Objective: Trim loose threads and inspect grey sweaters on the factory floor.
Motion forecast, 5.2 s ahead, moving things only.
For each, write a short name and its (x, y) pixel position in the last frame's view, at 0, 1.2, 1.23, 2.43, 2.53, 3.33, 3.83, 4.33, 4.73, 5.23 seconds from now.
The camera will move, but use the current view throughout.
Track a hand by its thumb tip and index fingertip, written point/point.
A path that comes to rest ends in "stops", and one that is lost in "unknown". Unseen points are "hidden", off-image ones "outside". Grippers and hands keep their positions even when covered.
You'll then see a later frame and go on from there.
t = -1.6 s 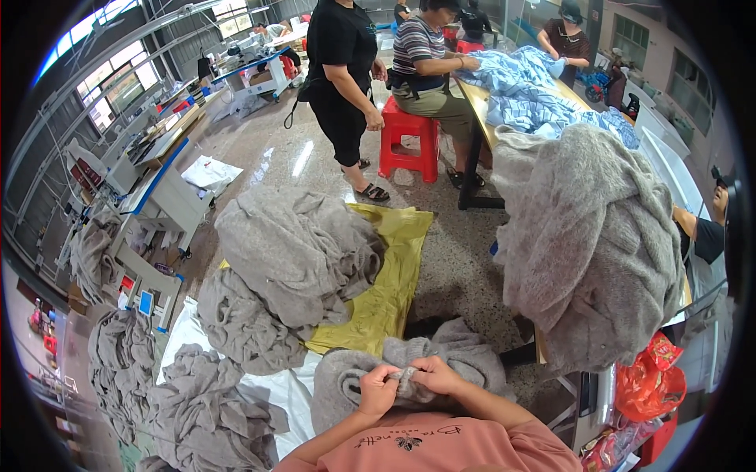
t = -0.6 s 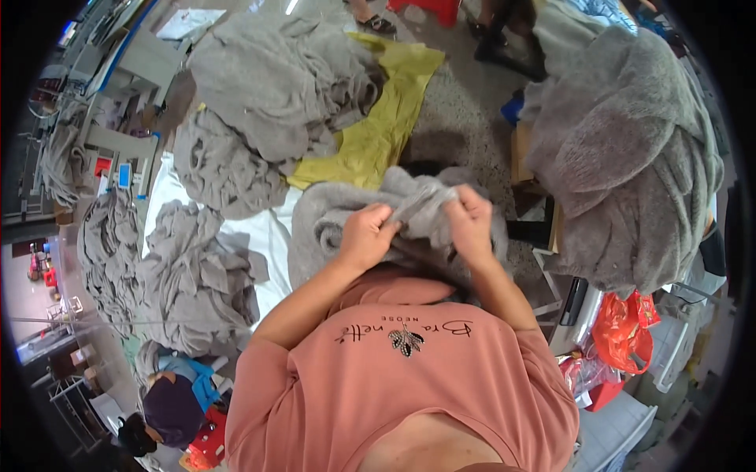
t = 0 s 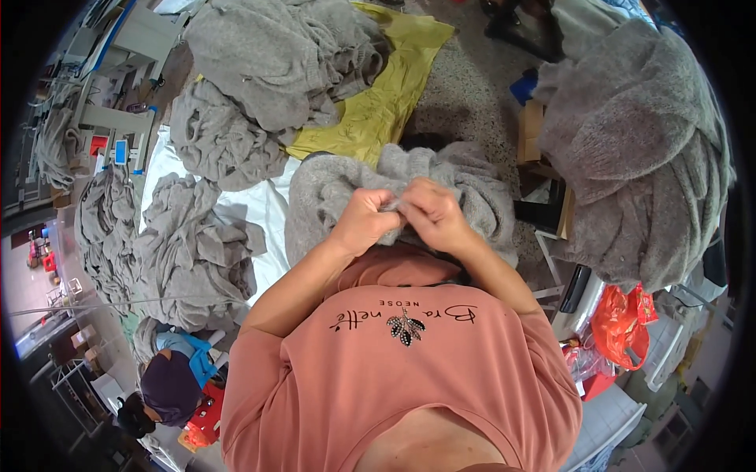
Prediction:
grey knit sweater: (399, 195) (403, 186) (403, 186) (399, 190) (399, 189) (405, 177) (428, 185) (424, 184) (448, 182) (447, 185)
left hand: (405, 216)/(407, 209) (405, 199)/(407, 198) (406, 199)/(408, 196) (390, 201)/(398, 196) (392, 198)/(400, 194) (386, 209)/(382, 206) (388, 214)/(389, 208) (337, 175)/(340, 168) (383, 193)/(386, 187) (393, 200)/(398, 201)
right hand: (401, 209)/(406, 206) (425, 208)/(420, 201) (425, 206)/(420, 199) (421, 209)/(416, 203) (419, 210)/(417, 204) (432, 229)/(425, 190) (393, 204)/(398, 203) (432, 190)/(431, 184) (413, 227)/(402, 215) (410, 216)/(403, 205)

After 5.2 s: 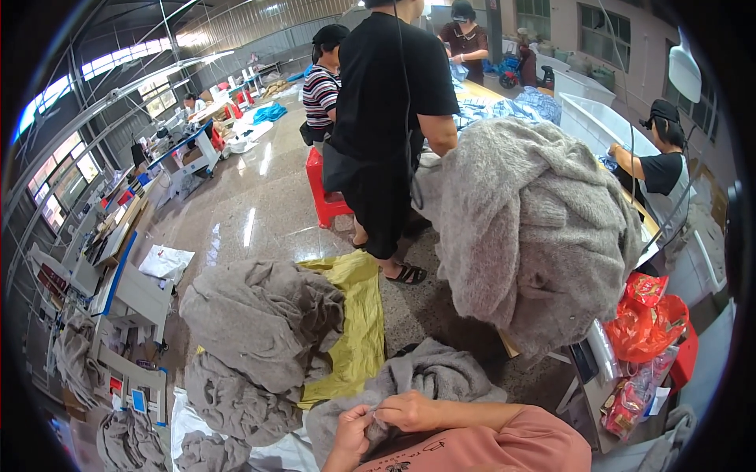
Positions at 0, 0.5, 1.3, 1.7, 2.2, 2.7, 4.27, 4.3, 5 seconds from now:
grey knit sweater: (404, 387) (401, 386) (397, 391) (382, 395) (372, 405) stops
left hand: (375, 414)/(378, 413) (375, 418)/(376, 412) (373, 420)/(374, 418) (368, 407)/(366, 407) (378, 418)/(377, 418) (375, 415)/(375, 415) (386, 427)/(384, 421) (387, 428)/(385, 422) (358, 417)/(361, 419)
right hand: (389, 418)/(379, 414) (384, 418)/(380, 416) (385, 418)/(381, 415) (384, 400)/(387, 399) (384, 412)/(378, 405) (384, 406)/(385, 409) (383, 406)/(385, 410) (384, 405)/(385, 409) (384, 421)/(384, 422)

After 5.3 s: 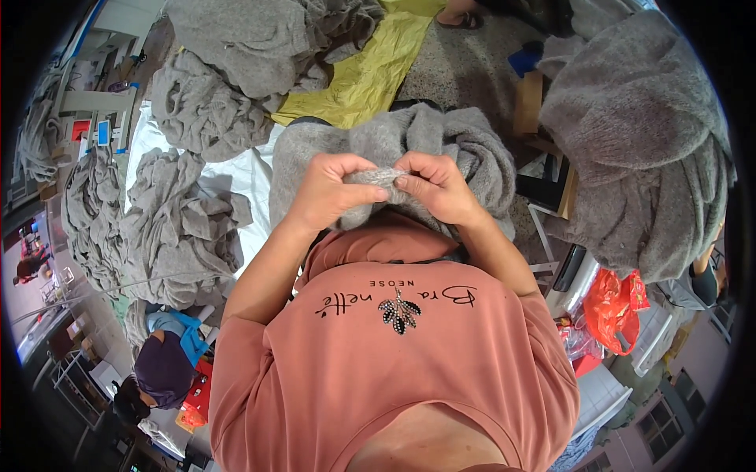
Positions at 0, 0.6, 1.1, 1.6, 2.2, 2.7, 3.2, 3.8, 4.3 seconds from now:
left hand: (377, 185)/(380, 181) (391, 194)/(392, 191) (278, 174)/(282, 159) (364, 196)/(371, 180) (396, 185)/(402, 177) (384, 184)/(386, 177) (382, 189)/(383, 187) (378, 178)/(383, 174) (383, 168)/(383, 169)
right hand: (398, 184)/(396, 182) (398, 183)/(396, 180) (443, 172)/(429, 156) (476, 205)/(469, 193) (422, 195)/(415, 187) (405, 188)/(400, 178) (399, 195)/(396, 189) (404, 182)/(399, 178) (405, 174)/(402, 163)

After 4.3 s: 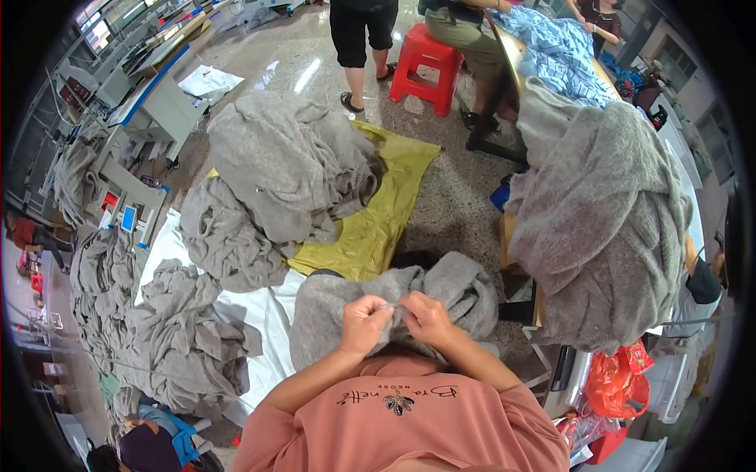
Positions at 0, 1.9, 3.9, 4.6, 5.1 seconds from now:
grey knit sweater: hidden hidden (437, 328) (434, 319) (432, 313)
left hand: (389, 310)/(388, 311) (212, 97)/(214, 102) (309, 364)/(315, 354) (425, 300)/(422, 296) (418, 325)/(424, 314)
right hand: (405, 314)/(402, 306) (408, 315)/(409, 312) (407, 399)/(389, 389) (467, 373)/(465, 358) (450, 324)/(452, 307)

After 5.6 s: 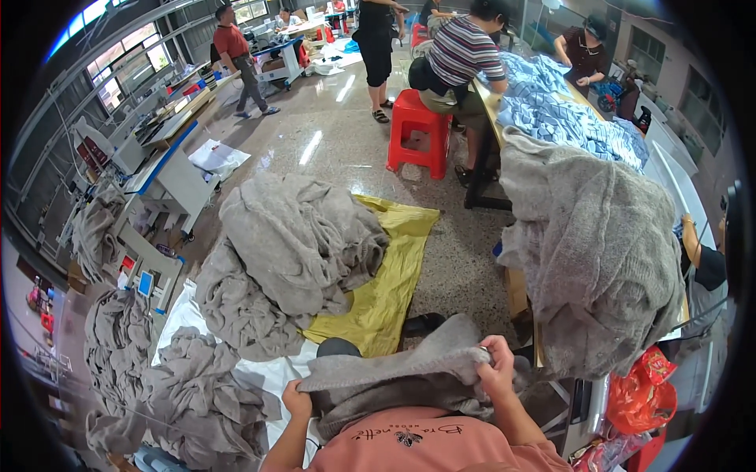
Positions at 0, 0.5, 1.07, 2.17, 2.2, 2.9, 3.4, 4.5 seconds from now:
left hand: (303, 389)/(301, 383) (418, 390)/(407, 387) (376, 389)/(374, 385) (402, 391)/(401, 388) (402, 392)/(403, 390) (397, 385)/(399, 381) (400, 394)/(395, 396) (381, 360)/(382, 355)
right hand: (482, 362)/(485, 347) (416, 388)/(414, 374) (434, 370)/(434, 368) (404, 387)/(404, 381) (404, 386)/(404, 379) (408, 385)/(403, 377) (407, 392)/(405, 392) (436, 386)/(431, 375)

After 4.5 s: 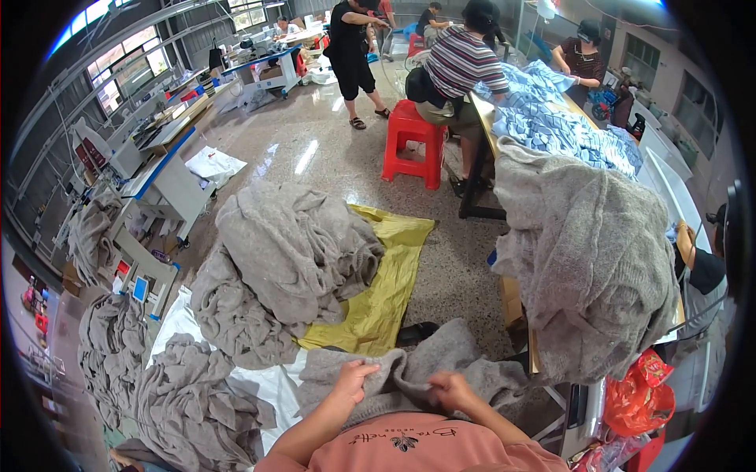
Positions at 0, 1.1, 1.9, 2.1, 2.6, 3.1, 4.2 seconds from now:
grey knit sweater: (413, 372) (411, 372) (408, 374) (409, 374) (408, 370) (404, 371) (392, 377)
left hand: (377, 367)/(378, 362) (388, 378)/(384, 385) (384, 381)/(386, 377) (385, 379)/(386, 376) (381, 373)/(381, 372) (377, 382)/(373, 386) (384, 388)/(385, 386)
right hand: (432, 392)/(427, 382) (400, 382)/(396, 378) (396, 386)/(395, 385) (397, 382)/(398, 380) (393, 370)/(395, 368) (413, 360)/(412, 355) (389, 379)/(390, 380)

